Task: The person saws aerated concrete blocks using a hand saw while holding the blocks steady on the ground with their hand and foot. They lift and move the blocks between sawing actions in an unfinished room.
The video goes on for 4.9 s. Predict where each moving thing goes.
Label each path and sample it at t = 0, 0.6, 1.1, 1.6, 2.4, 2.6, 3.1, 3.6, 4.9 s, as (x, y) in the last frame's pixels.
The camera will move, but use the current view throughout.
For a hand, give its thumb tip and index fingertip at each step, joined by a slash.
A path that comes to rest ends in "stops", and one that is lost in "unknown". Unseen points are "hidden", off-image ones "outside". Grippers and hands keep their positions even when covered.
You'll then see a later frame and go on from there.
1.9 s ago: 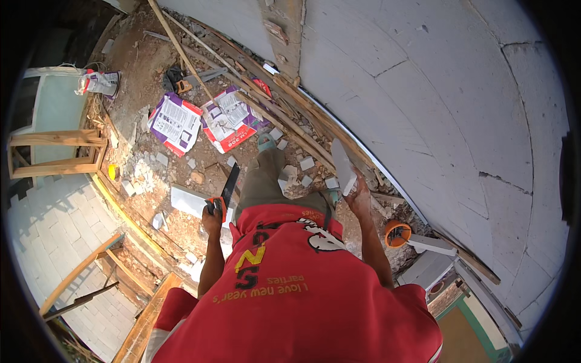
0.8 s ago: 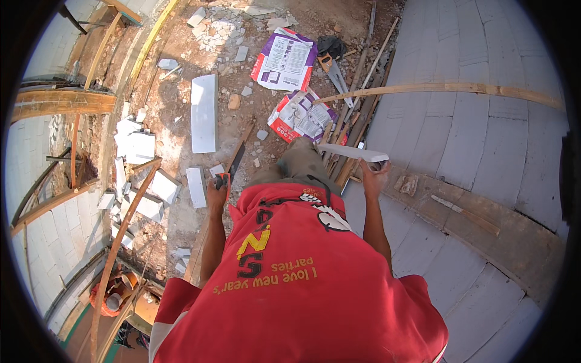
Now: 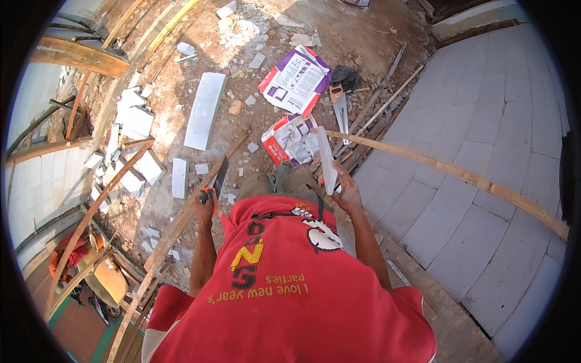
hand saw with orange handle: (219, 181) (218, 172) (210, 152) (210, 128) (233, 83) (230, 87) (232, 97) (237, 116) (231, 115)
narrow white aerated concrete strip: (327, 161) (330, 137) (295, 63) (213, 7) (178, 60) (184, 78) (205, 111) (210, 108) (216, 97)
left hand: (208, 200)/(203, 194) (214, 195)/(208, 191) (212, 166)/(204, 168) (218, 135)/(212, 146) (254, 58)/(257, 69) (250, 58)/(253, 67) (243, 67)/(246, 73) (250, 87)/(245, 94) (206, 103)/(208, 118)
right hand: (331, 191)/(333, 165) (340, 150)/(345, 126) (305, 68)/(304, 46) (227, 3)/outside (176, 62)/(163, 65) (181, 86)/(169, 88) (202, 138)/(190, 139) (202, 137)/(190, 140) (221, 73)/(224, 73)

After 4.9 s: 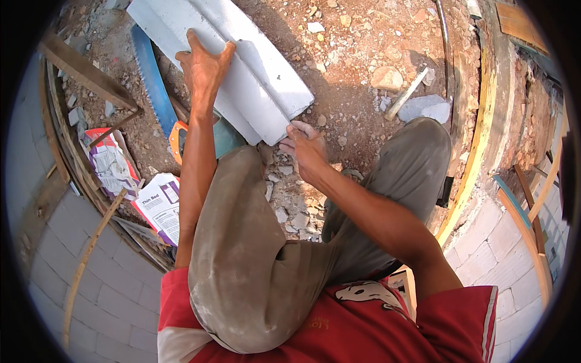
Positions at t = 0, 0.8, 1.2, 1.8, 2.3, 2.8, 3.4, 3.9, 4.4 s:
narrow white aerated concrete strip: (231, 77) (226, 67) (216, 55) (208, 49) (209, 55) (201, 48) (201, 56) (138, 43) hidden
left hand: (234, 46)/(191, 33) (229, 40)/(186, 30) (219, 29)/(183, 28) outside outside outside outside unknown
right hand: (287, 125)/(289, 123) (285, 123)/(288, 121) (289, 125)/(292, 122) (292, 127)/(290, 125) (290, 129)/(288, 126) (281, 139)/(292, 129) (276, 136)/(297, 123) (257, 112)/(280, 105) outside

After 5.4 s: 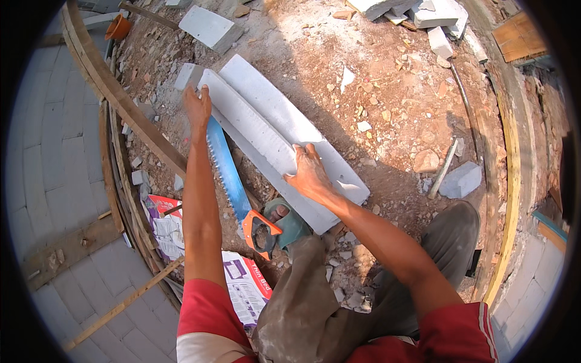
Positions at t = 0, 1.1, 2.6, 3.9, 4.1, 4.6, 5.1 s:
narrow white aerated concrete strip: (263, 136) (274, 155) (269, 158) (272, 156) stops
left hand: (206, 85)/(193, 81) (221, 65)/(222, 63) (210, 65)/(215, 64) (214, 59)/(217, 61) (212, 59)/(216, 60) (222, 59)/(219, 62) (220, 61)/(220, 63)
right hand: (288, 176)/(299, 145) (346, 221)/(346, 219) (344, 220)/(342, 221) (344, 217)/(342, 219) stops

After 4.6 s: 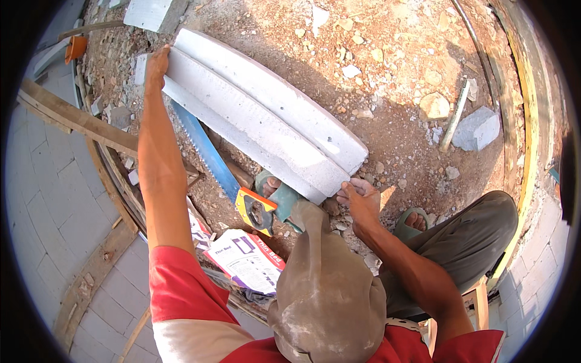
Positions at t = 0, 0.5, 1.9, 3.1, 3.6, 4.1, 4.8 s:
hand saw with orange handle: (216, 166) (216, 166) (216, 166) (194, 186) (174, 149) (235, 85) (237, 101)
left hand: (167, 44)/(168, 47) (164, 48)/(168, 47) (164, 90)/(157, 92) (238, 235)/(225, 236) (281, 229)/(232, 228) (264, 128)/(218, 89) (266, 127)/(220, 86)
right hand: (344, 182)/(345, 182) (345, 182)/(345, 182) (344, 180)/(346, 179) (253, 261)/(257, 226) (231, 252)/(232, 217) (296, 131)/(292, 90) (280, 131)/(281, 115)

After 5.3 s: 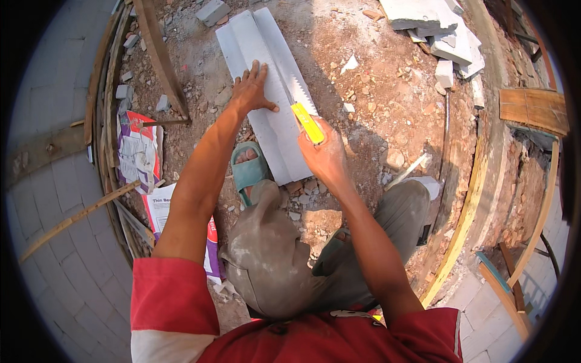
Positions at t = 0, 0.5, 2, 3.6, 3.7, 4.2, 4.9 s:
hand saw with orange handle: (287, 93) (312, 151) (302, 103) (334, 265) (339, 265) (333, 246) (316, 101)
right hand: (303, 131)/(306, 123) (338, 216)/(340, 199) (317, 150)/(318, 139) (352, 323)/(359, 298) (352, 323)/(361, 296) (359, 335)/(368, 311) (333, 171)/(342, 142)

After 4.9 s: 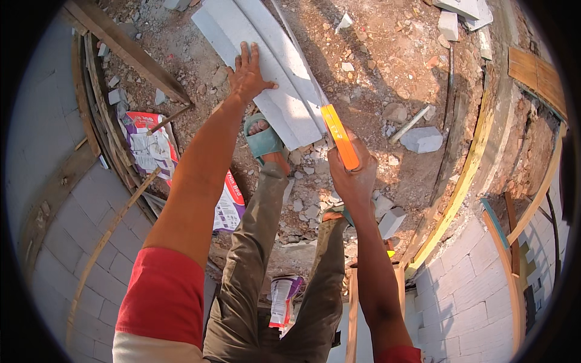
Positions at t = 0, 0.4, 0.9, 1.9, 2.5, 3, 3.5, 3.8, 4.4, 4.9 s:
hand saw with orange handle: (313, 82) (275, 64) (277, 61) (373, 231) (322, 117) (284, 74) (268, 56) (302, 98) (390, 206) (383, 201)
narrow white aerated concrete strip: (265, 71) (265, 71) (265, 71) (265, 71) (265, 71) (265, 71) (265, 71) (265, 71) (270, 76) (211, 86)
left hand: (275, 87)/(254, 43) (276, 88)/(253, 44) (274, 86)/(252, 43) (271, 82)/(251, 41) (276, 85)/(254, 42) (275, 86)/(254, 43) (275, 86)/(254, 43) (276, 87)/(254, 44) (284, 62)/(240, 50) (225, 72)/(194, 61)
right hand: (335, 153)/(341, 126) (297, 110)/(300, 88) (292, 101)/(297, 84) (387, 296)/(392, 279) (348, 195)/(353, 170) (310, 123)/(314, 103) (291, 91)/(295, 76) (333, 159)/(335, 140) (392, 305)/(398, 293) (382, 308)/(387, 295)

